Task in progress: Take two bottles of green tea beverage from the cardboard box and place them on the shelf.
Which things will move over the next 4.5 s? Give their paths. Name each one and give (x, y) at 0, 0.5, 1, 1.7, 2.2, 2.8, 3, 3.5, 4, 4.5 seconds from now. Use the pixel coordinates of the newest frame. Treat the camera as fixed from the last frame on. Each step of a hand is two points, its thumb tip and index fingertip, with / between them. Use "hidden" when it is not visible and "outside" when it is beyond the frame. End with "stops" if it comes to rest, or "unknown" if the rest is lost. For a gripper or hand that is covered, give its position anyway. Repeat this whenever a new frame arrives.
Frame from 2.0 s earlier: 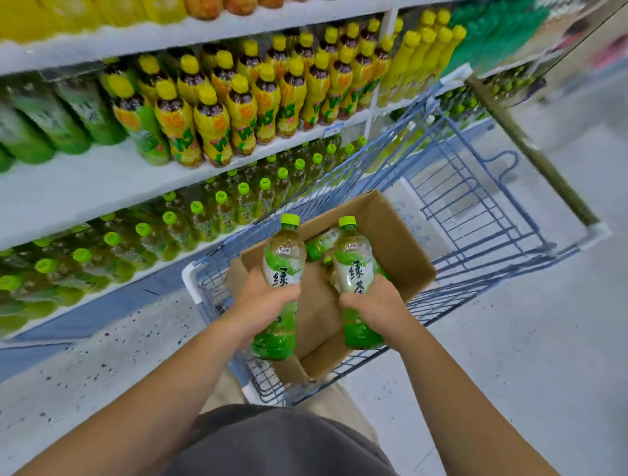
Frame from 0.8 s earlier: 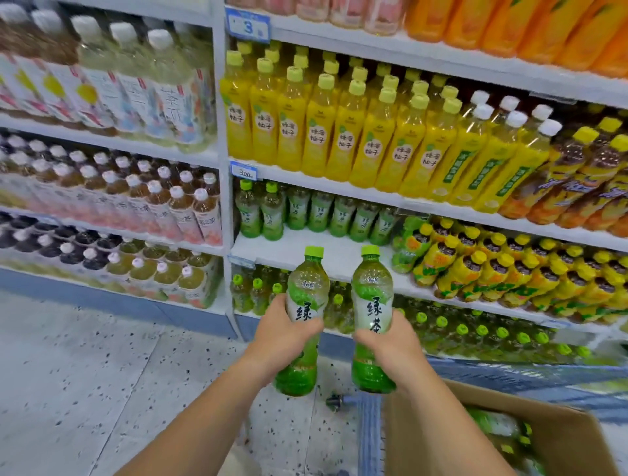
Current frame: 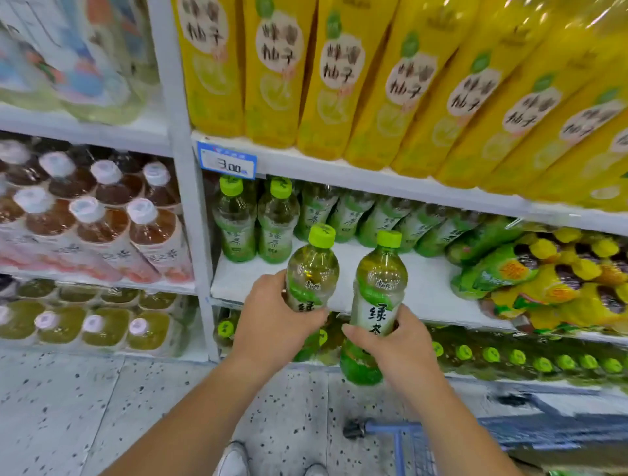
green tea bottle: (309, 292) (317, 258) (320, 249) (320, 229) (321, 229) (320, 228) (321, 231) (319, 230) (317, 236) (317, 236)
green tea bottle: (376, 307) (375, 260) (375, 257) (364, 228) (358, 224) (358, 225) (357, 226) (359, 229) (354, 239) (354, 239)
left hand: (328, 308)/(315, 301) (331, 268)/(316, 255) (317, 282)/(298, 261) (313, 260)/(298, 264) (314, 259)/(305, 272) (314, 261)/(301, 275) (315, 261)/(303, 272) (312, 262)/(298, 272) (303, 284)/(295, 277) (311, 353)/(301, 344)
right hand: (345, 330)/(365, 312) (342, 282)/(359, 263) (345, 297)/(361, 271) (339, 269)/(351, 247) (335, 267)/(347, 246) (339, 268)/(344, 242) (339, 268)/(344, 243) (338, 272)/(346, 246) (343, 272)/(352, 264) (375, 362)/(378, 346)

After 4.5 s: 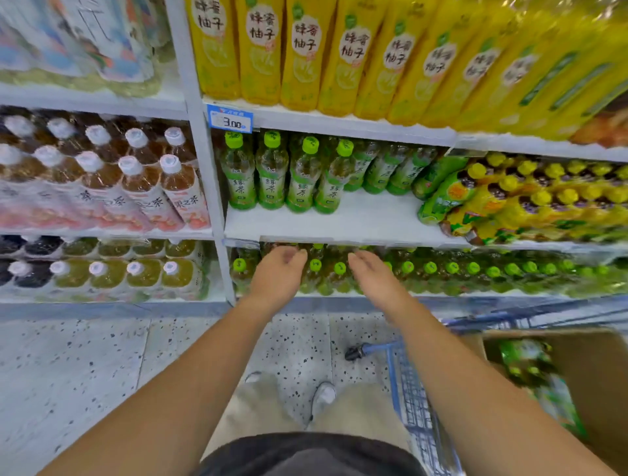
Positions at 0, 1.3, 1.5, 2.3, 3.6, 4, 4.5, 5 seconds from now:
green tea bottle: hidden (574, 419) (574, 419) (534, 412) (524, 411) (567, 416) outside (564, 387)
green tea bottle: hidden (599, 425) (599, 425) (551, 416) (554, 421) (606, 432) outside outside
left hand: (306, 250)/(299, 252) (591, 419)/(582, 419) (578, 410)/(564, 410) (556, 430)/(538, 433) (546, 431)/(519, 414) (590, 443)/(562, 421) outside/(618, 397) (588, 424)/(549, 377)
right hand: (352, 255)/(355, 251) outside/(606, 442) (619, 447)/(601, 438) (567, 417)/(567, 416) (546, 420)/(542, 412) (598, 430)/(590, 422) outside outside

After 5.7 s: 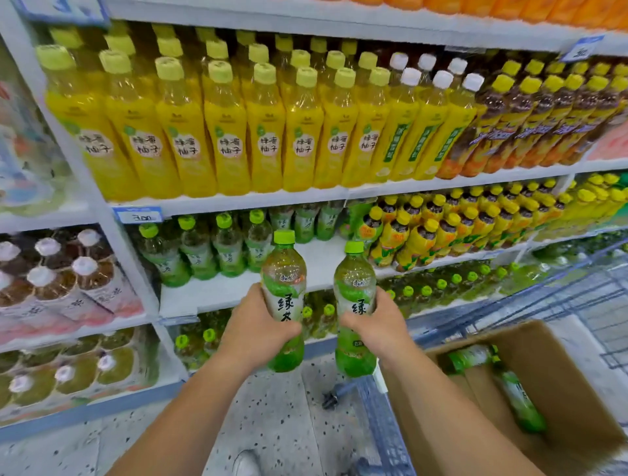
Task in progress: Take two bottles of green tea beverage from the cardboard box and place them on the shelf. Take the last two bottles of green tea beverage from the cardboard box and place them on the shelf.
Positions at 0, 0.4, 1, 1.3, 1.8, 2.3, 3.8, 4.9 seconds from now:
green tea bottle: (285, 301) (288, 271) (297, 248) (296, 247) (290, 240) (286, 234) stops
green tea bottle: (355, 308) (332, 279) (325, 246) (326, 245) (321, 238) (315, 230) stops
left hand: (301, 326)/(283, 298) (300, 294)/(289, 275) (305, 267)/(294, 252) (304, 270)/(292, 254) (296, 270)/(281, 264) (291, 262)/(283, 272) (286, 269)/(279, 267) (385, 397)/(361, 376)
right hand: (339, 315)/(352, 294) (324, 291)/(332, 277) (314, 258)/(323, 240) (315, 267)/(321, 250) (314, 268)/(319, 256) (308, 260)/(314, 245) (313, 259)/(322, 251) (432, 412)/(424, 404)

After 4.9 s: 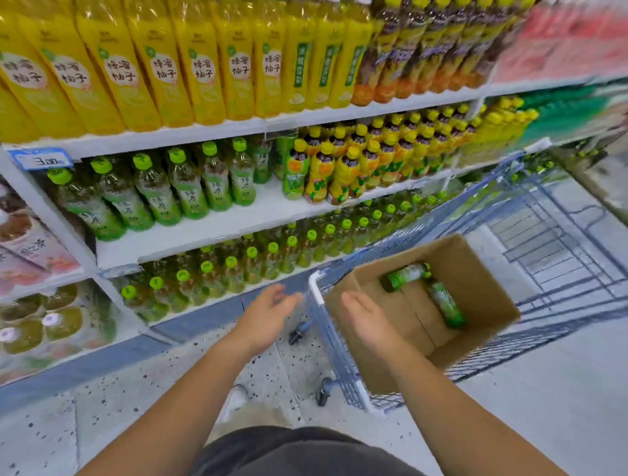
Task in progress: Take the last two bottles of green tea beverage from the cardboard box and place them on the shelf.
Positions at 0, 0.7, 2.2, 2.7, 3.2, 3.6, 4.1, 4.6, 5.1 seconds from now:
green tea bottle: (405, 276) (405, 276) (409, 288) (409, 289) (427, 278) (413, 281) (356, 313) (216, 290) (193, 233)
green tea bottle: (444, 301) (444, 301) (441, 302) (441, 302) (471, 295) (479, 294) (440, 308) (297, 281) (254, 221)
left hand: (302, 288)/(288, 281) (437, 321)/(411, 311) (411, 296)/(403, 288) (418, 298)/(406, 298) (438, 292)/(420, 289) (426, 298)/(408, 292) (381, 328)/(353, 315) (238, 304)/(217, 285) (211, 248)/(196, 236)
right hand: (346, 297)/(344, 297) (485, 334)/(473, 334) (431, 307)/(439, 308) (429, 305)/(430, 306) (453, 301)/(461, 301) (457, 300)/(462, 295) (414, 313)/(416, 297) (281, 286)/(290, 271) (248, 227)/(260, 215)

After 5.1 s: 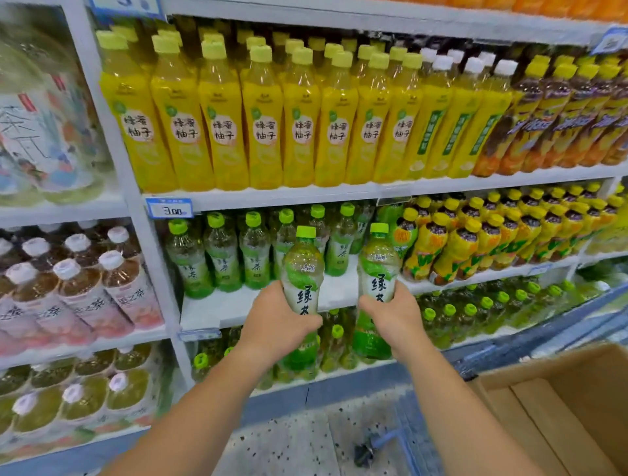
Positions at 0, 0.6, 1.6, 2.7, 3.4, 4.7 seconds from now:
green tea bottle: (302, 297) (313, 267) (309, 263) (311, 262) (233, 288) (190, 280)
green tea bottle: (376, 292) (369, 253) (367, 244) (366, 244) (359, 252) (359, 252)
left hand: (319, 319)/(302, 302) (324, 285)/(311, 274) (320, 286)/(307, 271) (320, 288)/(309, 277) (242, 313)/(237, 296) (199, 310)/(178, 289)
right hand: (359, 298)/(372, 285) (355, 257)/(378, 242) (356, 259)/(370, 256) (361, 266)/(371, 259) (225, 299)/(229, 289) (186, 299)/(193, 290)

